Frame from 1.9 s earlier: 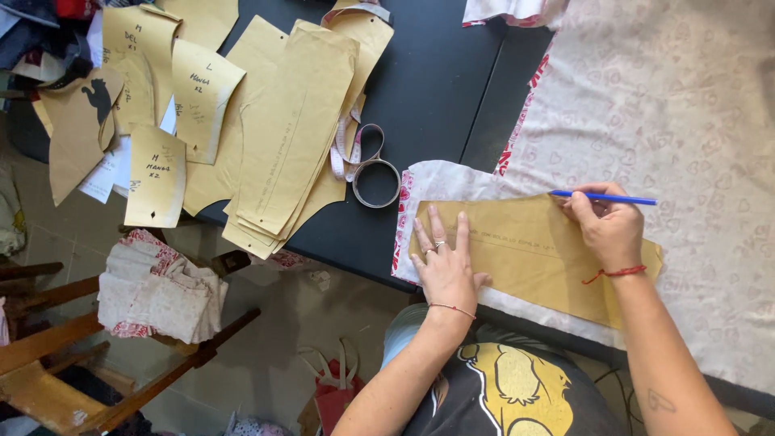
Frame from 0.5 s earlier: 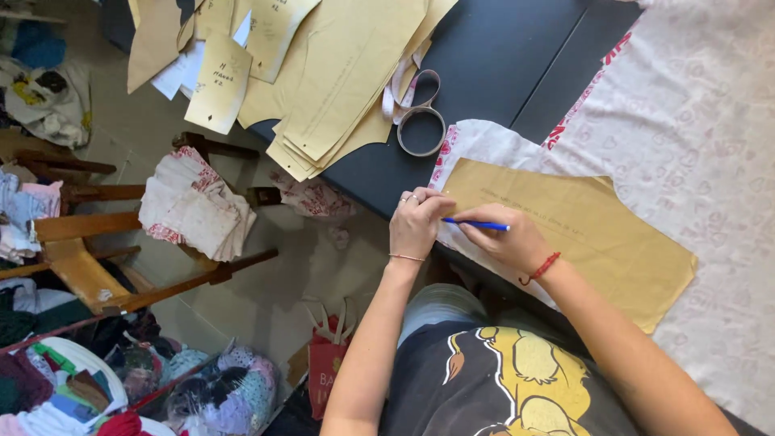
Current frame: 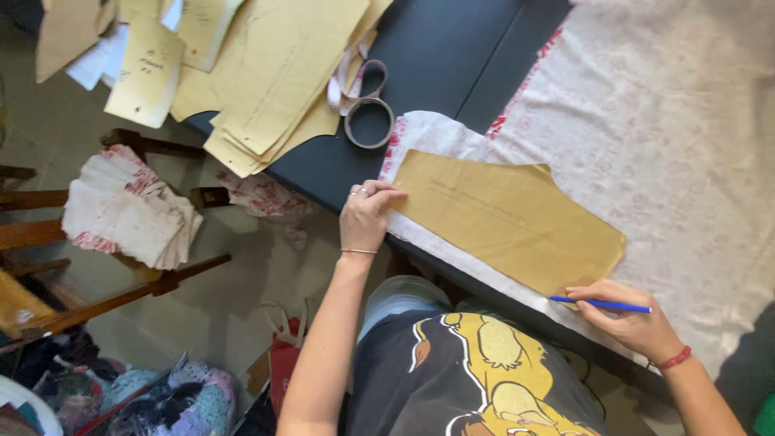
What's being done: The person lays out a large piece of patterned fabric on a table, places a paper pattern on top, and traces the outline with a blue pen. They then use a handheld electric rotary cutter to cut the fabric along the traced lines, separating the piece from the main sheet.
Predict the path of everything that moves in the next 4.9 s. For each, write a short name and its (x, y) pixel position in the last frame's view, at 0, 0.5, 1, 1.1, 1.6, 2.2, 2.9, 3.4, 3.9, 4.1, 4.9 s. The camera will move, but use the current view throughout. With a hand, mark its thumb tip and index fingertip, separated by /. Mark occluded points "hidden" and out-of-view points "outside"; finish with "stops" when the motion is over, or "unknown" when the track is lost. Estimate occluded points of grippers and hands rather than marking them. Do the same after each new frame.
blue pen: (601, 304) (652, 301) (589, 252) (591, 253) (659, 313) (716, 333) (668, 310) (705, 347) (642, 334) (642, 333) (661, 340)
pink and white measuring tape: (345, 79) (345, 79) (353, 62) (356, 44) (368, 22) (481, 200) (463, 209) (470, 216) (475, 217) (477, 218) (506, 217)
left hand: (390, 192)/(403, 193) (386, 173)/(396, 171) (356, 59)/(341, 50) (365, 28)/(352, 17) outside (652, 291)/(654, 272) (602, 269)/(610, 272) (607, 273)/(625, 286) (602, 275)/(625, 286) (601, 273)/(627, 286) (609, 273)/(630, 277)
right hand: (580, 303)/(570, 297) (638, 295)/(631, 281) (573, 236)/(570, 219) (576, 239)/(572, 224) (652, 292)/(643, 276) (683, 307)/(700, 307) (634, 289)/(654, 294) (712, 330)/(707, 308) (642, 306)/(651, 310) (640, 306)/(648, 309) (658, 310)/(669, 299)

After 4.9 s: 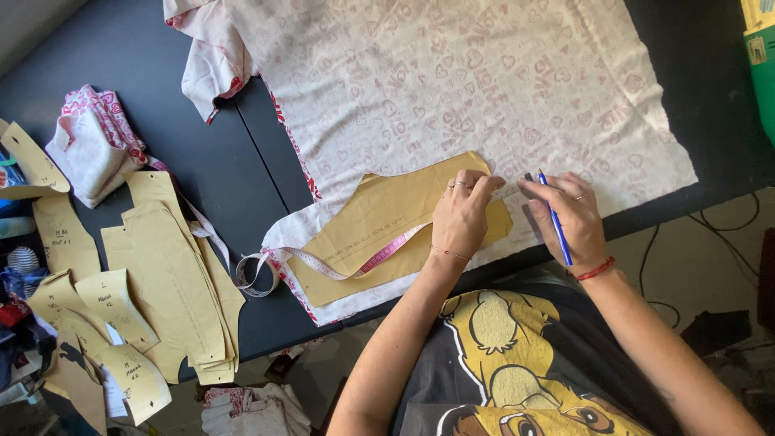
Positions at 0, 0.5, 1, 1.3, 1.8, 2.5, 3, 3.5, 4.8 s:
blue pen: (555, 218) (564, 215) (563, 209) (571, 215) (585, 225) (554, 175) (588, 265) (689, 146) (687, 151)
large brown paper pattern: (394, 225) (394, 225) (394, 225) (394, 225) (404, 224) (420, 216) (422, 217) outside outside
pink and white measuring tape: (339, 275) (340, 275) (339, 277) (335, 279) (354, 284) (354, 284) (354, 284) (358, 246) (203, 271)
green electric rotary cutter: (760, 67) (760, 67) (760, 67) (760, 67) (760, 67) (760, 67) (760, 67) hidden outside
left hand: (485, 195)/(499, 183) (489, 197)/(518, 188) (489, 197)/(518, 189) (480, 195)/(512, 183) (515, 230)/(489, 168) (535, 224)/(516, 160) (535, 226)/(508, 169) (358, 273)/(370, 237) (529, 257)/(515, 212)
right hand: (529, 197)/(525, 181) (545, 193)/(543, 187) (546, 190)/(541, 186) (551, 194)/(546, 187) (560, 207)/(562, 183) (540, 173)/(534, 157) (576, 251)/(567, 240) (572, 182)/(587, 169) outside/(774, 121)

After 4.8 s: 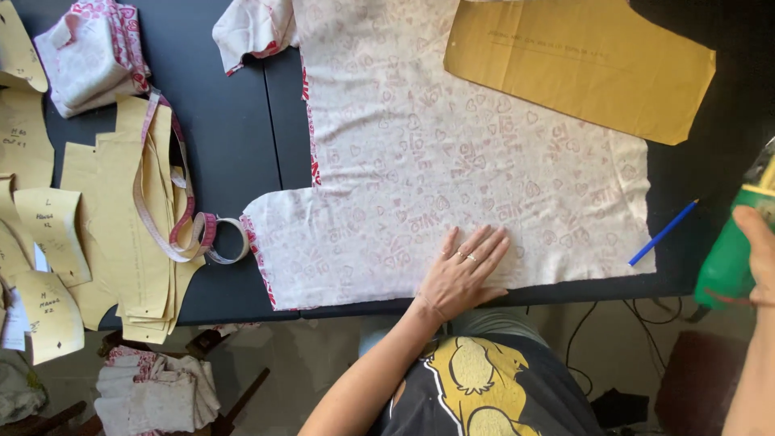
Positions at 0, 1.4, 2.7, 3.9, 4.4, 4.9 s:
green electric rotary cutter: (741, 236) (547, 334) (595, 170) (460, 172) (424, 181) (413, 132)
left hand: (506, 286)/(507, 241) (489, 286)/(505, 287) (467, 223)/(469, 219) (457, 227)/(466, 224) (347, 215)/(348, 214) (345, 222)/(350, 221)
right hand: (753, 225)/(731, 229) (529, 324)/(551, 309) (613, 205)/(594, 165) (475, 196)/(464, 165) (425, 200)/(427, 172) (436, 157)/(411, 124)

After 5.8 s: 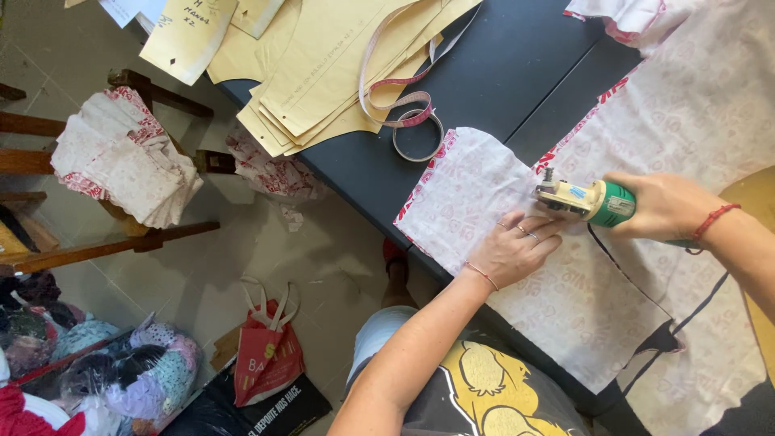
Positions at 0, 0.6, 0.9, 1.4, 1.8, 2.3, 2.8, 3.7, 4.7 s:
green electric rotary cutter: (605, 203) (570, 193) (546, 184) (508, 167) (485, 159) (531, 232) (536, 232) (607, 275) outside
patterned fabric panel: hidden hidden hidden hidden hidden hidden hidden (513, 266) (546, 281)
left hand: (548, 236)/(554, 240) (427, 174)/(429, 164) (423, 178)/(420, 162) (420, 175)/(416, 170) (418, 174)/(407, 183) (422, 195)/(434, 176) (444, 199)/(448, 197) (444, 177)/(453, 155) (585, 286)/(617, 283)
right hand: (613, 234)/(606, 203) (575, 224)/(573, 195) (553, 214)/(546, 185) (513, 196)/(514, 166) (489, 194)/(491, 159) (526, 262)/(525, 212) (521, 256)/(533, 219) (572, 305)/(607, 272) outside/(675, 430)

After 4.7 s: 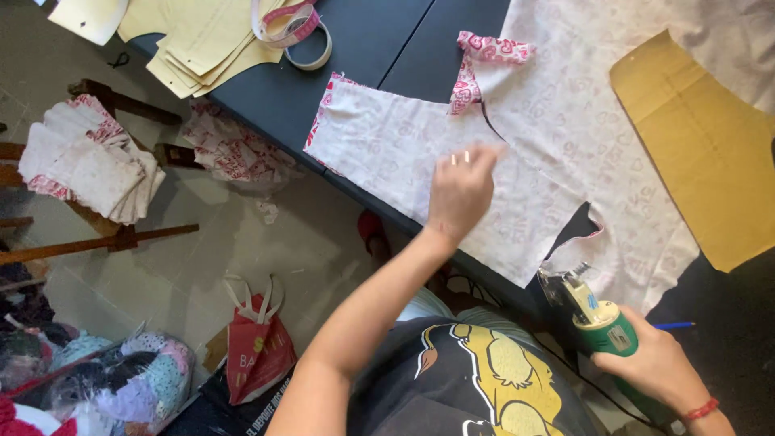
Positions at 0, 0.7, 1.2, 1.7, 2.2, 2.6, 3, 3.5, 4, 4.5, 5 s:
green electric rotary cutter: (603, 329) (589, 302) (574, 284) (544, 263) (575, 302) (610, 348) (602, 341) (559, 295) (538, 269) (514, 252) (482, 227)
patterned fabric panel: (436, 170) (438, 174) (432, 169) (422, 164) (432, 164) (432, 164) (436, 166) (428, 165) (422, 164) (419, 155) (419, 155)
thin fabric scrap strip: hidden hidden hidden hidden (506, 277) (506, 277) (509, 279) (484, 273) (486, 274) (477, 268) (460, 248)
left hand: (476, 170)/(497, 154) (500, 295)/(518, 291) (497, 296)/(515, 293) (494, 296)/(509, 293) (457, 191)/(448, 155) (535, 247)/(522, 225) (501, 261)/(506, 257) (469, 272)/(469, 282) (476, 283)/(480, 290) (487, 299)/(478, 292) (481, 302)/(471, 297)
right hand: (599, 361)/(602, 316) (592, 334)/(590, 295) (575, 315)/(571, 275) (546, 295)/(554, 268) (578, 332)/(572, 287) (609, 378)/(604, 332) (600, 371)/(596, 327) (559, 326)/(563, 291) (538, 301)/(540, 267) (514, 281)/(514, 245) (482, 255)/(487, 227)

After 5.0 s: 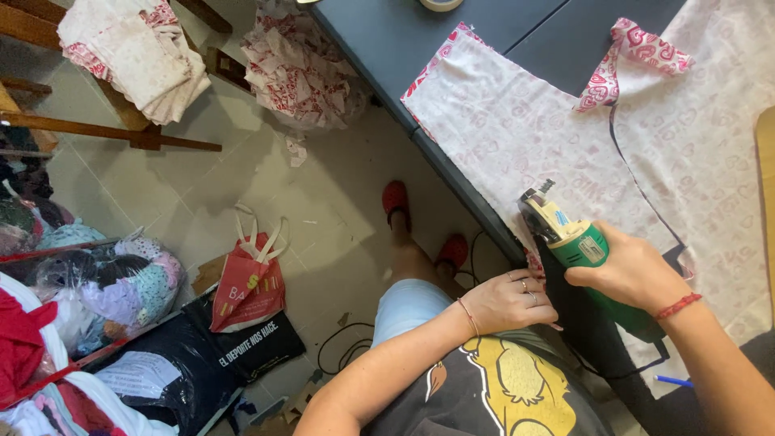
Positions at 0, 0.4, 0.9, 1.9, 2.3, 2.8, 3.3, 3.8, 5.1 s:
green electric rotary cutter: (578, 245) (553, 217) (535, 190) (647, 329) (730, 335) (556, 272) (535, 226) (520, 196) (466, 124)
thin fabric scrap strip: (533, 257) (526, 249) (507, 237) (482, 207) (472, 196) (481, 192) (478, 193) (465, 184) (449, 155)
left hand: (560, 323)/(546, 314) (552, 316)/(543, 313) (543, 309)/(539, 305) (522, 143)/(535, 124) (613, 269)/(612, 267) (485, 198)/(473, 199) (470, 193)/(459, 197) (450, 198)/(449, 198) (456, 172)/(454, 177)
right hand: (573, 274)/(580, 246) (550, 245)/(566, 226) (526, 219)/(543, 198) (622, 351)/(647, 317) (678, 349)/(728, 329) (548, 303)/(562, 262) (525, 254)/(542, 233) (509, 224)/(525, 197) (456, 149)/(478, 133)

